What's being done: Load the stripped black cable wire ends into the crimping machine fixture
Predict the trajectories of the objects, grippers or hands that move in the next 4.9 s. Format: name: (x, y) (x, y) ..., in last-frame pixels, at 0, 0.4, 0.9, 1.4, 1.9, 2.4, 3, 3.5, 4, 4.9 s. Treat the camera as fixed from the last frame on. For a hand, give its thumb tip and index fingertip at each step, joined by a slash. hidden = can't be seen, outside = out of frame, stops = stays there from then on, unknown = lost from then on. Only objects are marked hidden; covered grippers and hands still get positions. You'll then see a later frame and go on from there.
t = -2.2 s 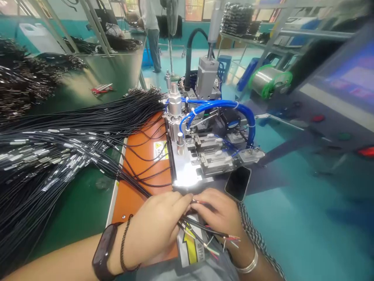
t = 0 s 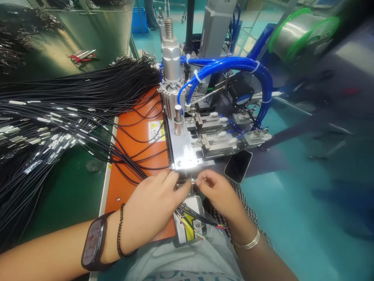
bunch of black cables with stripped ends: (137, 169) (138, 172) (139, 173) (138, 174) (134, 176) (131, 169) (129, 172) (130, 175) (132, 174) (136, 170)
left hand: (170, 192)/(189, 184) (169, 193)/(191, 182) (171, 193)/(192, 182) (169, 196)/(174, 198) (166, 203)/(175, 191) (157, 196)/(171, 192) (188, 211)/(185, 199) (177, 201)/(181, 201) (180, 190)/(180, 194) (173, 191)/(192, 182)
right hand: (197, 182)/(198, 185) (198, 179)/(198, 183) (196, 178)/(194, 180) (196, 179)/(196, 183) (201, 230)/(189, 238) (194, 220)/(182, 211) (194, 199)/(191, 200) (195, 197)/(198, 196) (205, 187)/(203, 186) (199, 184)/(197, 188)

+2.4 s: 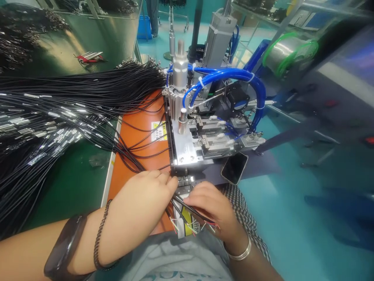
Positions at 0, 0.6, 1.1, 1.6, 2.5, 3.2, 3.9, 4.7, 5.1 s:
bunch of black cables with stripped ends: (136, 163) (134, 165) (134, 169) (135, 168) (139, 165) (141, 167) (142, 167) (139, 170) (137, 172)
left hand: (159, 190)/(172, 187) (188, 202)/(185, 193) (178, 195)/(180, 196) (180, 185)/(180, 189) (174, 186)/(191, 179) (171, 189)/(191, 180) (178, 188)/(188, 182) (172, 195)/(175, 195) (170, 198)/(176, 187)
right hand: (193, 212)/(183, 203) (194, 193)/(191, 193) (195, 192)/(197, 191) (204, 182)/(202, 181) (197, 181)/(196, 185) (198, 178)/(196, 180) (195, 178)/(190, 170) (195, 175)/(196, 180) (196, 216)/(185, 217)

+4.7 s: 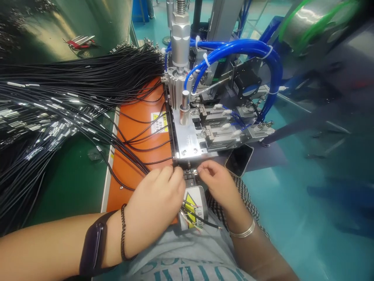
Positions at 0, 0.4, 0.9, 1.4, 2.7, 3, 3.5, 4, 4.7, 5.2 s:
bunch of black cables with stripped ends: (139, 164) (137, 166) (134, 155) (139, 158) (139, 158) (140, 157) (144, 158) (144, 158) stops
left hand: (173, 189)/(177, 189) (172, 192)/(178, 180) (166, 181)/(172, 177) (181, 183)/(187, 180) (181, 182)/(180, 190) (179, 184)/(182, 188) (178, 183)/(194, 175) (177, 184)/(193, 174) (176, 183)/(195, 173) (180, 183)/(194, 173)
right hand: (198, 169)/(199, 174) (200, 210)/(188, 212) (197, 194)/(188, 196) (206, 178)/(204, 178) (198, 181)/(190, 183) (197, 180)/(193, 186) (200, 175)/(198, 181) (203, 177)/(201, 180) (200, 169)/(198, 172) (200, 170)/(199, 175)

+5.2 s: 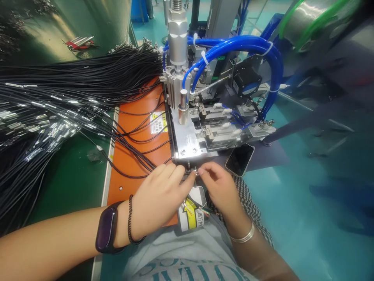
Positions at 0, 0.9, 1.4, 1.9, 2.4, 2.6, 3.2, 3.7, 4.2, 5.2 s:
bunch of black cables with stripped ends: (145, 161) (143, 158) (142, 161) (141, 164) (137, 164) (134, 162) (136, 156) (137, 154) (139, 151) (142, 154)
left hand: (180, 184)/(194, 173) (182, 183)/(188, 178) (177, 186)/(184, 182) (175, 192)/(178, 184) (174, 193)/(178, 182) (173, 190)/(178, 184) (179, 185)/(191, 179) (179, 185)/(184, 187) (178, 185)/(184, 186) (177, 182)/(186, 180)
right hand: (200, 170)/(199, 175) (200, 170)/(194, 168) (199, 168)/(200, 174) (198, 169)/(196, 170) (203, 184)/(196, 174) (204, 209)/(193, 211) (204, 180)/(206, 178) (204, 178)/(200, 177) (199, 180)/(192, 185) (200, 174)/(199, 176)

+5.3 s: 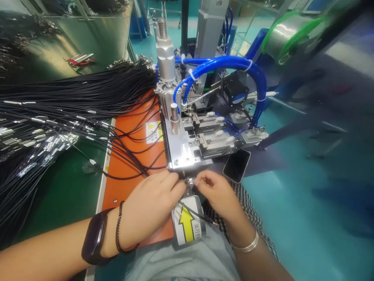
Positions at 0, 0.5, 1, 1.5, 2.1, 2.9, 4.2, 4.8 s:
bunch of black cables with stripped ends: (137, 165) (139, 166) (140, 167) (142, 170) (140, 169) (139, 171) (130, 170) (124, 180)
left hand: (172, 192)/(182, 189) (174, 192)/(189, 184) (171, 192)/(191, 182) (171, 193)/(192, 183) (171, 193)/(177, 194) (168, 196)/(173, 199) (150, 195)/(167, 179) (166, 193)/(171, 195)
right hand: (196, 183)/(196, 185) (197, 178)/(195, 180) (195, 179)/(194, 180) (196, 180)/(195, 185) (196, 181)/(190, 176) (196, 181)/(196, 184) (196, 222)/(182, 228) (193, 216)/(184, 209)

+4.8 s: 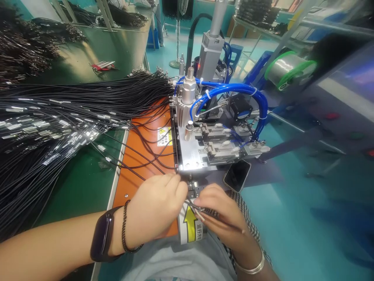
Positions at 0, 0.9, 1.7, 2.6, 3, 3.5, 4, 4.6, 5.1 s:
bunch of black cables with stripped ends: (140, 175) (142, 176) (138, 175) (141, 174) (145, 174) (145, 171) (146, 173) (146, 176) (148, 178)
left hand: (175, 191)/(179, 194) (186, 202)/(199, 190) (190, 195)/(187, 195) (180, 191)/(182, 196) (177, 196)/(191, 185) (178, 192)/(194, 184) (177, 193)/(195, 184) (178, 196)/(196, 185) (179, 199)/(195, 186)
right hand: (198, 213)/(192, 205) (231, 187)/(232, 185) (206, 193)/(205, 187) (207, 184)/(202, 186) (200, 185)/(199, 189) (201, 185)/(200, 188) (201, 183)/(200, 184) (201, 182)/(200, 187) (205, 182)/(203, 184)

